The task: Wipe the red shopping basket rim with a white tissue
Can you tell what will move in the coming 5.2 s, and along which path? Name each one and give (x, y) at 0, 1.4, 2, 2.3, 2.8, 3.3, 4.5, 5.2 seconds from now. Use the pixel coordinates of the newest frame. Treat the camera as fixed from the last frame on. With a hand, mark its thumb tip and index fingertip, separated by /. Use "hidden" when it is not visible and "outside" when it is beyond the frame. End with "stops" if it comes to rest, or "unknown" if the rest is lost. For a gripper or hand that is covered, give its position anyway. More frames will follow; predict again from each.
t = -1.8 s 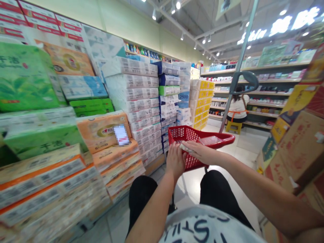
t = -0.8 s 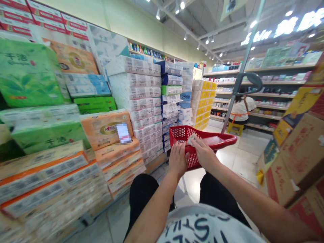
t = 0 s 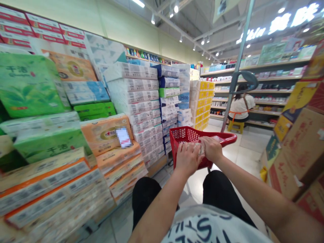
white tissue: (201, 148) (198, 151) (192, 148) (191, 144) (190, 144) (193, 148) (193, 145) (193, 144)
left hand: (200, 154)/(199, 145) (196, 154)/(196, 148) (189, 148)/(187, 148) (191, 153)/(191, 146) (189, 153)/(190, 147) (191, 150)/(190, 148) (192, 148)/(191, 146) (190, 145)/(188, 147)
right hand: (202, 143)/(198, 140) (202, 142)/(199, 139) (198, 142)/(196, 140) (195, 142)/(193, 142) (193, 143)/(192, 142) (196, 143)/(194, 142) stops

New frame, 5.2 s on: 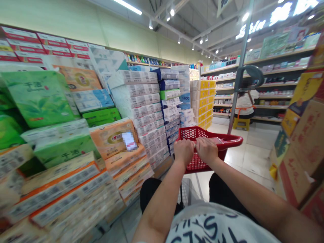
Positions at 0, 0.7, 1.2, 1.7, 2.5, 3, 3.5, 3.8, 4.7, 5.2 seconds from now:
left hand: (192, 145)/(190, 147) (192, 146)/(190, 146) (193, 147)/(191, 147) (194, 147)/(192, 147) (195, 148)/(193, 147) (195, 147)/(193, 148) (195, 143)/(192, 146) (197, 150)/(196, 146) (196, 147)/(195, 147) (196, 146)/(194, 148)

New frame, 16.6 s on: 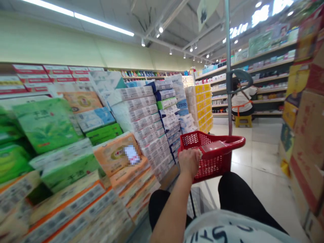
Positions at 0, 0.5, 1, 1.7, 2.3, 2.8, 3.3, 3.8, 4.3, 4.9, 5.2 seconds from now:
white tissue: (199, 155) (199, 154) (201, 152) (201, 151) (201, 149) (200, 152) (199, 149) (201, 152) (201, 149) (199, 149) (193, 152)
left hand: (197, 152)/(195, 154) (196, 152)/(195, 154) (199, 151)/(198, 153) (201, 153)/(200, 151) (199, 151)/(197, 153) (200, 150)/(197, 151) (198, 150)/(195, 152) (200, 152)/(199, 151) (200, 151)/(198, 151) (194, 153)/(194, 147) (191, 152)/(192, 156)

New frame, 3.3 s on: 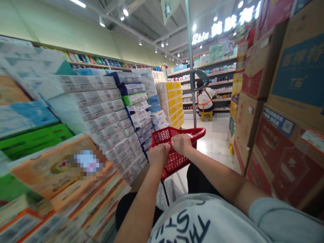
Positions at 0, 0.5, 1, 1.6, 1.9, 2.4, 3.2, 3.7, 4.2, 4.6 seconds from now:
white tissue: (169, 146) (171, 149) (170, 146) (168, 146) (162, 150) (153, 148) (157, 145) (163, 142) (158, 148) (156, 149)
left hand: (168, 147)/(166, 150) (169, 148)/(168, 148) (169, 148)/(168, 148) (163, 151)/(164, 145) (161, 150)/(163, 154) (149, 152)/(152, 156) (146, 154)/(151, 156) stops
right hand: (173, 140)/(174, 143) (173, 140)/(175, 144) (173, 139)/(174, 142) (170, 150)/(168, 148) (164, 152)/(163, 151) (155, 150)/(155, 151) (162, 149)/(158, 146) (164, 145)/(163, 144) (161, 149)/(157, 146) (157, 149)/(155, 148)

